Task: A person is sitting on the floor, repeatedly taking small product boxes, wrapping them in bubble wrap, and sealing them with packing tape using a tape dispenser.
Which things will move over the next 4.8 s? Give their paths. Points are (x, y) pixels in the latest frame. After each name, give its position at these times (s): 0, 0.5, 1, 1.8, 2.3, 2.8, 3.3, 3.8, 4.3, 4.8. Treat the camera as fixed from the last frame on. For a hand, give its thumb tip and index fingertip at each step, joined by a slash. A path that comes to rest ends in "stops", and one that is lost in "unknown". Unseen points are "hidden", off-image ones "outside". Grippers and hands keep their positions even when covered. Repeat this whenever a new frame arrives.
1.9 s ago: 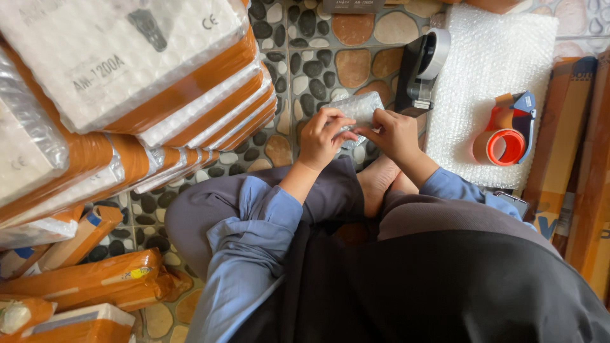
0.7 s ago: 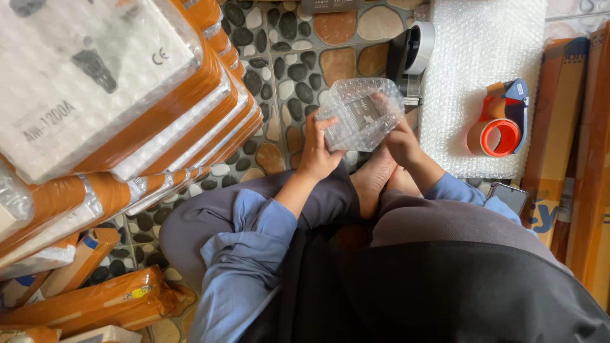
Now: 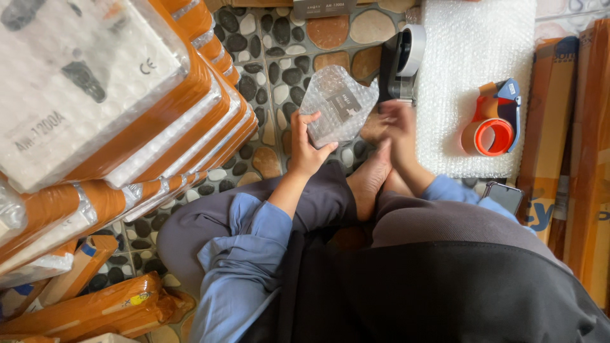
small bubble-wrapped product box: (337, 110) (334, 121) (335, 122) (337, 129) (344, 137) (344, 129) (338, 127) (334, 125) (336, 126) (352, 133)
left hand: (337, 150)/(321, 121) (342, 152)/(325, 131) (334, 137)/(319, 135) (333, 142)/(331, 128) (340, 145)/(342, 152) (344, 144)/(346, 136) (343, 144)/(342, 134) (341, 140)/(345, 147) (343, 148)/(328, 136) (340, 144)/(333, 123)
right hand: (386, 136)/(389, 109) (351, 148)/(343, 119) (351, 123)/(356, 111) (349, 134)/(355, 112) (357, 133)/(358, 131) (368, 128)/(372, 113) (408, 105)/(410, 112) (348, 133)/(351, 137) (342, 146)/(365, 141) (503, 132)/(531, 111)

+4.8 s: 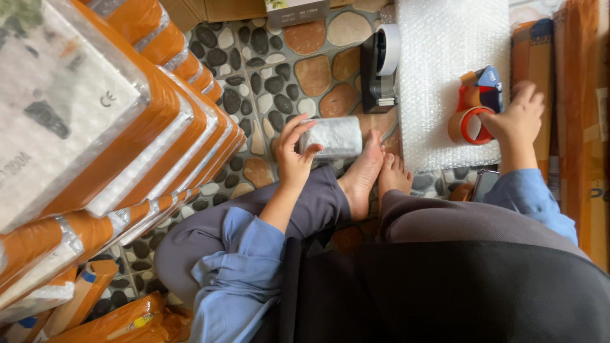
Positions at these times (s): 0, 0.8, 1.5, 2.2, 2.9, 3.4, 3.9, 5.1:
small bubble-wrapped product box: (333, 137) (345, 131) (330, 137) (332, 132) (304, 116) (315, 107) (312, 97) (312, 97)
orange and blue handheld tape dispenser: (479, 103) (376, 143) (354, 137) (377, 144) (373, 137) (375, 133) (398, 104) (444, 96)
nearly used-up orange tape roll: (471, 126) hidden hidden hidden hidden hidden (387, 134) (360, 146)
left hand: (322, 149)/(315, 128) (363, 165)/(358, 122) (342, 163)/(335, 118) (331, 160)/(326, 117) (326, 150)/(329, 116) (319, 130)/(291, 98) (350, 139)/(340, 109) (343, 145)/(344, 124)
right hand: (487, 120)/(513, 97) (393, 170)/(363, 134) (367, 168)/(345, 125) (397, 168)/(361, 139) (365, 147)/(330, 129) (377, 150)/(359, 122) (388, 117)/(397, 95) (426, 124)/(435, 105)

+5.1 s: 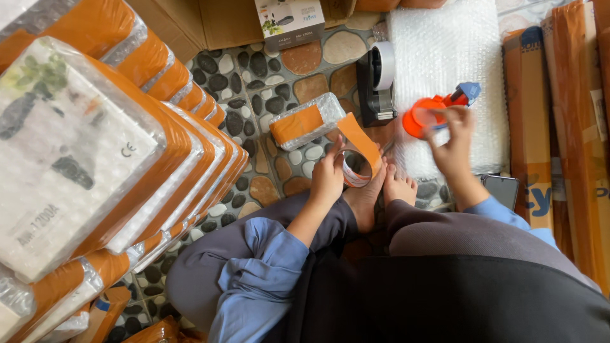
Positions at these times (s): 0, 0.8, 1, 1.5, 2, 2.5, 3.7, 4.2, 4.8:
orange and blue handheld tape dispenser: (437, 111) (419, 113) stops
nearly used-up orange tape roll: (358, 162) (370, 177) (371, 177) (347, 159) (317, 166) (345, 159) hidden hidden hidden
full orange tape roll: hidden (486, 209) (486, 209) (486, 209) (486, 209) (486, 209) (486, 205) (436, 142) (315, 153)
black smartphone: (499, 191) (501, 201) (502, 198) (465, 205) (438, 211) stops
left hand: (342, 163)/(341, 142) (352, 176)/(365, 155) (352, 176)/(366, 155) (337, 159)/(329, 134) (304, 170)/(279, 135) (329, 167)/(314, 130) (355, 163)/(357, 142) (380, 190)/(371, 132) (291, 129)/(350, 142)
right hand: (421, 138)/(428, 119) (400, 184)/(407, 174) (391, 183)/(393, 175) (391, 179)/(393, 172) (390, 176)/(392, 167) (389, 175)/(392, 167) (390, 175)/(391, 166) (448, 153)/(435, 123) (349, 202)/(355, 174)

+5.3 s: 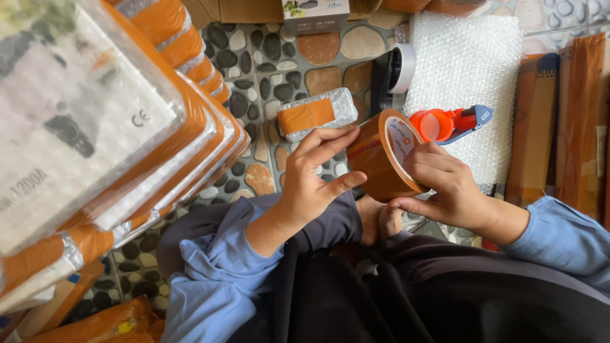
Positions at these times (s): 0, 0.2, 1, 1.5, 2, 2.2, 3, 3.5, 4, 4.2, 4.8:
orange and blue handheld tape dispenser: (450, 124) (450, 124) (450, 124) (450, 124) (450, 124) (450, 124) (425, 101) (388, 138) (369, 165) (371, 167) (377, 161)
full orange tape roll: (389, 155) (394, 159) (372, 188) (381, 183) (391, 186) (382, 174) (387, 168) (378, 175) (364, 149) (368, 142) (380, 182)
left hand: (373, 183)/(361, 134) (370, 186)/(363, 174) (327, 178)/(323, 183) (330, 169)/(351, 176) (364, 170)/(364, 170) (359, 166)/(363, 179) (361, 154)/(362, 160) (345, 151)/(349, 157) (338, 144)/(341, 151) (341, 151)/(343, 158) (337, 151)/(339, 161)
right hand: (392, 208)/(413, 193) (386, 211)/(409, 198) (406, 234)/(394, 213) (422, 178)/(417, 189) (398, 148)/(401, 178) (411, 137)/(403, 142) (433, 136)/(441, 101) (380, 171)/(394, 129) (380, 198)/(367, 180) (386, 199)/(362, 195) (387, 194)/(374, 145)

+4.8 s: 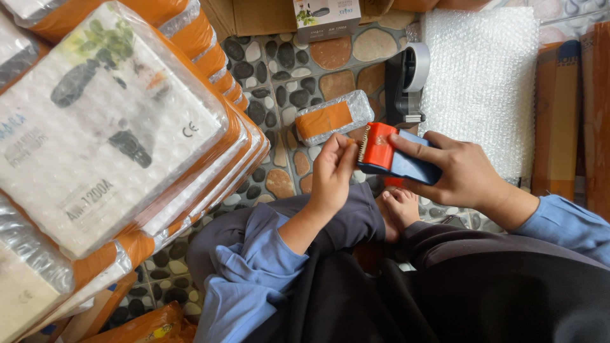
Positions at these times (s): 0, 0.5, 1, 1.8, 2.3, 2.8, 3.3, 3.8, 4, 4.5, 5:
small bubble-wrapped product box: (334, 117) (334, 117) (355, 140) (366, 146) (345, 131) (348, 120) (353, 128) (333, 116) (360, 126) (358, 130) (352, 114)
orange and blue handheld tape dispenser: (398, 156) (425, 159) (404, 145) (418, 163) (412, 160) (401, 145) (394, 140) (402, 142) (410, 141) (408, 155) (434, 152)
full orange tape roll: (400, 179) hidden hidden hidden hidden hidden hidden hidden hidden hidden (454, 174)
left hand: (355, 151)/(358, 160) (339, 149)/(323, 109) (342, 159)/(346, 109) (345, 168)/(351, 120) (378, 175)/(394, 143) (339, 144)/(352, 98) (359, 159)/(366, 121) (361, 158)/(384, 117) (374, 166)/(389, 121) (349, 149)/(349, 102) (330, 124)/(321, 89)
right hand: (408, 190)/(392, 143) (450, 180)/(414, 151) (406, 172)/(394, 134) (438, 191)/(410, 160) (432, 190)/(404, 153) (416, 177)/(391, 139) (414, 175)/(386, 132) (421, 172)/(394, 135) (429, 176)/(401, 131) (428, 183)/(401, 149) (440, 174)/(424, 131)

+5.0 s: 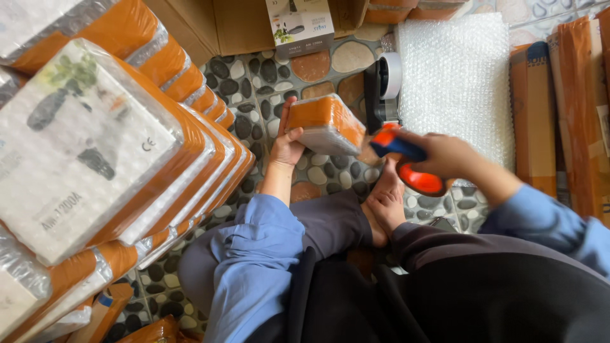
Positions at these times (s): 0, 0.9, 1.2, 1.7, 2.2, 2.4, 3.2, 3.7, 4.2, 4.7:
small bubble-wrapped product box: (326, 125) (366, 120) (432, 127) outside outside outside outside stops
orange and blue handheld tape dispenser: (405, 157) (474, 154) (474, 154) (474, 154) (474, 154) (474, 154) (474, 154) (478, 158) (549, 125) (499, 130)
full orange tape roll: (424, 177) (478, 165) (478, 165) (478, 165) (478, 165) (478, 165) (478, 165) (481, 173) (530, 148) (489, 149)
bubble wrap sheet: (456, 95) (456, 95) (456, 95) (456, 95) (456, 95) (456, 95) (456, 95) (456, 95) (460, 125) (415, 70)
left hand: (304, 135)/(296, 104) (316, 129)/(342, 108) (350, 135)/(360, 117) (321, 112)/(329, 100) (321, 123)/(326, 113) (321, 120)/(327, 112) (335, 128)/(334, 121) (424, 176)/(418, 152) (435, 174)/(453, 139) (354, 138)/(348, 101)
right hand: (412, 178)/(395, 138) (371, 167)/(370, 99) (449, 129)/(452, 97) (404, 188)/(414, 184) outside outside (453, 100)/(473, 85) (481, 170)/(485, 148) (535, 153)/(539, 139) (491, 128)/(517, 101)

